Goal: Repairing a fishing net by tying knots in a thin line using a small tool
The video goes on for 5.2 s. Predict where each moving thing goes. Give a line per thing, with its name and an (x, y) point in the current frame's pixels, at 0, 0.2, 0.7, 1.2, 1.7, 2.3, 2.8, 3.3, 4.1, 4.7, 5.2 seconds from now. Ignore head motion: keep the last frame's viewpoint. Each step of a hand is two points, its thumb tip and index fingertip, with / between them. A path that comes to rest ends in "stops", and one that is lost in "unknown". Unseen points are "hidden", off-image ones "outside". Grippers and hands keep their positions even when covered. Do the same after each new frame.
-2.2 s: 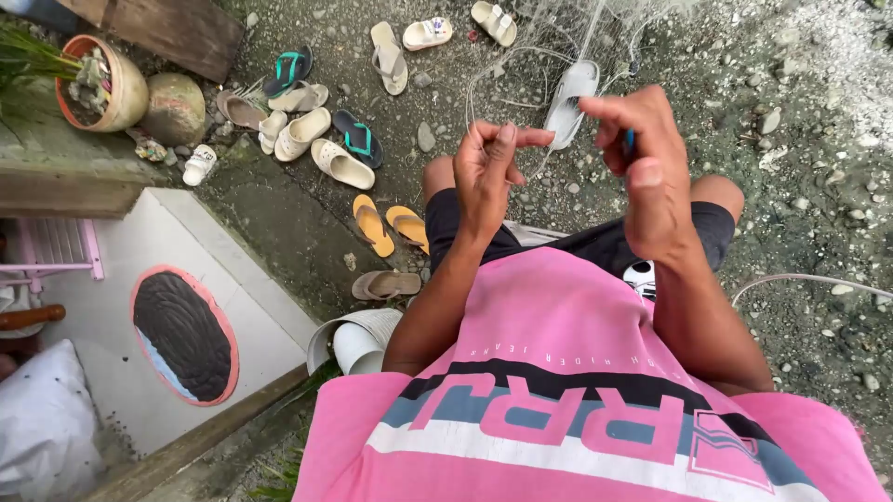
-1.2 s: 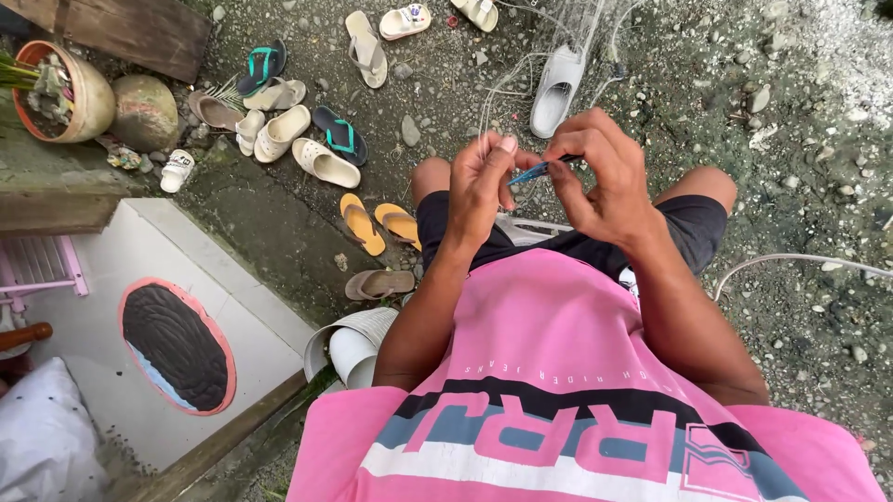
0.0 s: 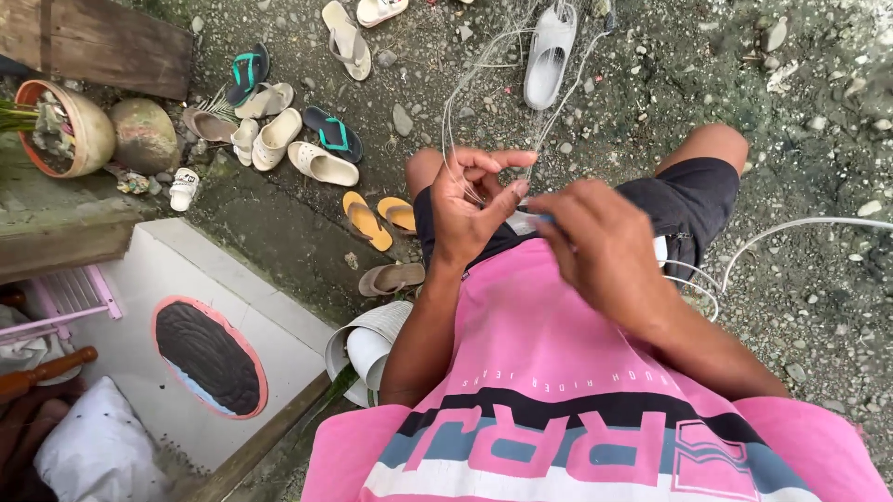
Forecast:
blue netting needle: (539, 218) (492, 259) (647, 169) (610, 160) (624, 162) (624, 169) (622, 165) (604, 171) (582, 168) (531, 176) (464, 142)
clear fishing net with thin line: (452, 132) (439, 141) (429, 139) (458, 156) (472, 128) (505, 140) (517, 159) (484, 161) (452, 157) (445, 157) (432, 151)
left hand: (530, 185)/(498, 171) (519, 190)/(489, 172) (469, 176)/(471, 154) (507, 164)/(482, 152) (491, 141)/(484, 143) (540, 194)/(539, 164) (544, 179)/(551, 168) (499, 168)/(502, 164) (467, 166)/(471, 158) (465, 177)/(473, 174) (469, 186)/(450, 149)
right hand: (532, 222)/(532, 203) (491, 249)/(483, 237) (629, 146)/(596, 138) (555, 169)/(565, 146) (572, 172)/(585, 155) (571, 183)/(580, 168) (570, 168)/(586, 161) (548, 180)/(565, 171) (531, 180)/(546, 172) (504, 173)/(508, 148) (447, 154)/(456, 142)

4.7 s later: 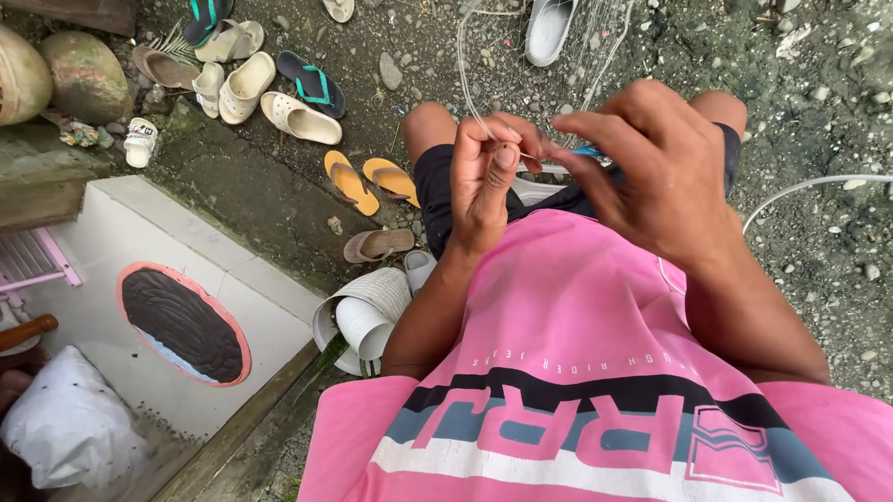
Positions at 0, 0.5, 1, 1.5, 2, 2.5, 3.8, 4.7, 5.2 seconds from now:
blue netting needle: (586, 152) (512, 109) (591, 81) (483, 213) (498, 216) (527, 163) (256, 258) (456, 302) (448, 288)
clear fishing net with thin line: (483, 125) (465, 117) (421, 124) (399, 115) (397, 116) (380, 105) (321, 107) (521, 167) (395, 109)
left hand: (507, 151)/(514, 146) (508, 160)/(484, 114) (454, 150)/(455, 144) (432, 134)/(432, 134) (426, 134)/(430, 134) (416, 131)/(419, 134) (347, 120)/(361, 110) (444, 124)/(537, 89) (410, 124)/(431, 70)
right hand: (553, 147)/(561, 117) (491, 122)/(501, 108) (574, 96)/(544, 28) (503, 217)/(484, 196) (484, 215)/(509, 181) (517, 153)/(522, 110) (270, 254)/(257, 245) (462, 296)/(451, 294) (454, 282)/(447, 280)

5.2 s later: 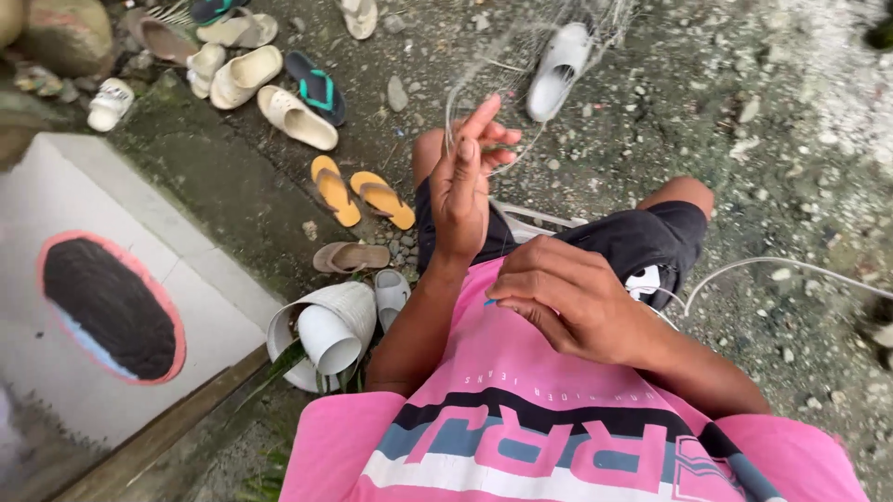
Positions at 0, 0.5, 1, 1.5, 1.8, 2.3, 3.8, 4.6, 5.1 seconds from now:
blue netting needle: (491, 303) (472, 282) (530, 227) (519, 186) (571, 164) (424, 106) (614, 128) (592, 171) (622, 197)
clear fishing net with thin line: (452, 128) (472, 153) (478, 157) (481, 149) (476, 158) (469, 154) (460, 156) (469, 134) (523, 172)
left hand: (466, 145)/(491, 102) (454, 136)/(484, 90) (472, 147)/(505, 104) (488, 160)/(511, 113) (469, 156)/(495, 111) (445, 145)/(467, 139) (445, 139)/(475, 113) (472, 146)/(499, 126) (569, 199)/(527, 116)
right hand: (500, 298)/(491, 295) (502, 279)/(477, 272) (509, 216)/(531, 178) (508, 179)/(519, 160) (592, 169)/(575, 154) (444, 108)/(455, 113) (570, 130)/(568, 127) (557, 172)/(546, 168) (578, 188)/(570, 185)

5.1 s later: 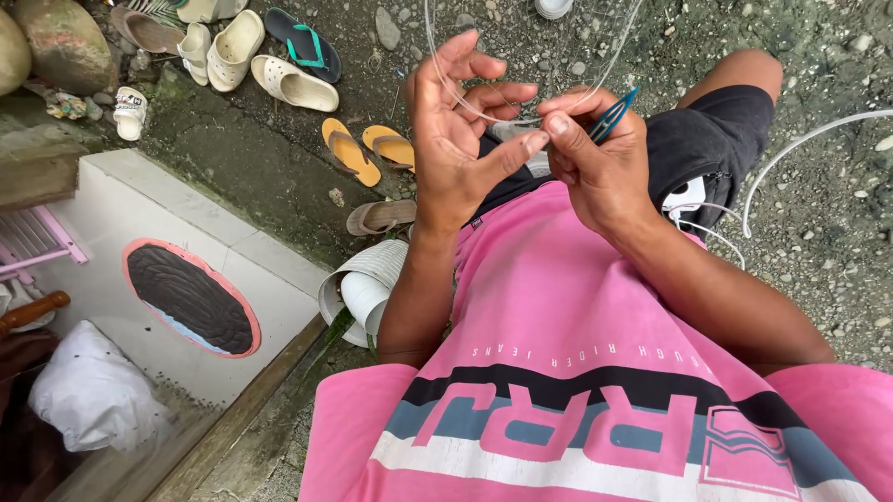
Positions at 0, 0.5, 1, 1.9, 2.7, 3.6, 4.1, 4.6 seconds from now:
blue netting needle: (613, 116) (605, 122) (610, 116) (531, 103) (506, 315) (829, 111) (629, 46) (643, 66)
clear fishing net with thin line: (481, 113) (478, 108) (480, 109) (455, 104) (480, 96) (395, 38) (533, 66) (494, 71)
left hand: (538, 137)/(468, 42) (509, 108)/(448, 45) (445, 92)/(455, 70) (466, 121)/(483, 104) (447, 100)/(457, 101) (406, 77)/(384, 46) (479, 100)/(485, 35) (497, 69)/(506, 54)
right hand: (555, 117)/(548, 114) (548, 127)/(542, 121) (553, 121)/(549, 114) (539, 88)/(542, 90) (494, 363)/(482, 384) (744, 93)/(749, 96) (572, 49)/(569, 43) (604, 78)/(595, 63)

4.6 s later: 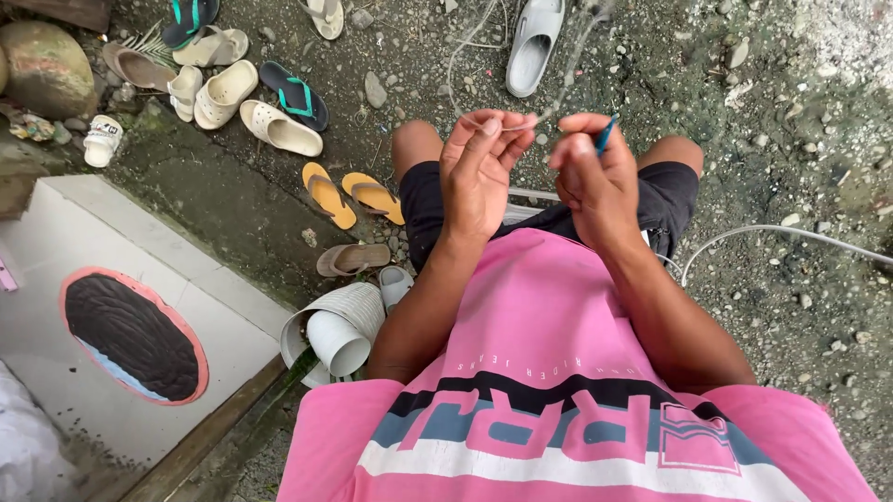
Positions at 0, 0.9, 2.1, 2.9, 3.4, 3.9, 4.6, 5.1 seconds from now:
blue netting needle: (606, 135) (567, 148) hidden hidden (514, 138) (484, 158) (559, 92) (515, 164)
clear fishing net with thin line: (488, 128) (457, 122) (452, 120) (468, 107) (448, 111) (472, 113) (446, 132) (430, 139)
left hand: (491, 127)/(499, 116) (487, 145)/(496, 142) (482, 150)/(488, 150) (493, 130)/(480, 159) (471, 128)/(473, 162) (498, 157)/(477, 165) (502, 166)/(463, 163) (490, 169)/(451, 168)
right hand: (576, 141)/(569, 130) (581, 144)/(585, 132) (569, 224)/(584, 180) (805, 194)/(732, 253) (520, 138)/(535, 135) (498, 169)/(483, 141) (519, 124)/(518, 135) unknown

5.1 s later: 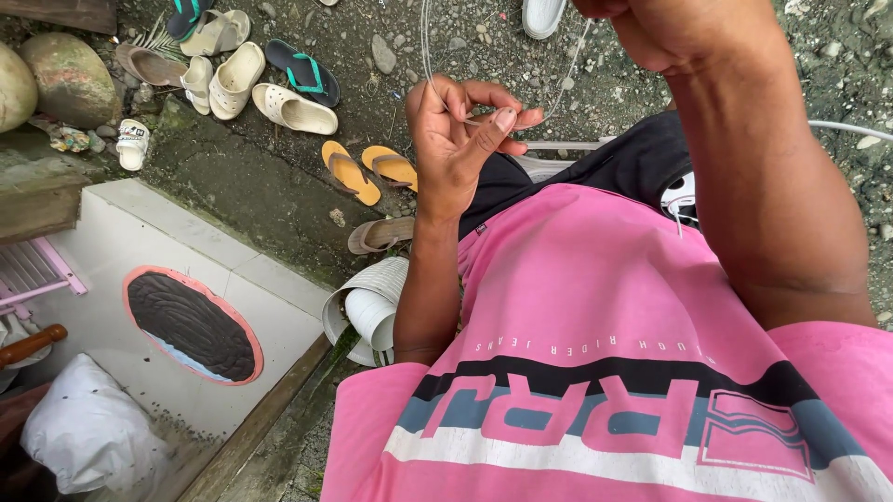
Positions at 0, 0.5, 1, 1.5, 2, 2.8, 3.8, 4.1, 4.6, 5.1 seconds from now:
blue netting needle: (533, 100) (492, 186) (456, 262) (476, 186) (497, 106) (484, 27) (512, 15) stops
clear fishing net with thin line: (435, 86) (434, 96) (418, 93) (398, 100) (406, 84) (409, 70) (425, 84) (422, 94) stops
left hand: (506, 113)/(462, 117) (507, 119)/(463, 120) (489, 121)/(449, 120) (468, 128)/(436, 129) (477, 126)/(444, 118) (494, 116)/(441, 109) (502, 108)/(460, 124) (476, 115)/(459, 125) (483, 115)/(456, 127) (478, 118)/(449, 125)

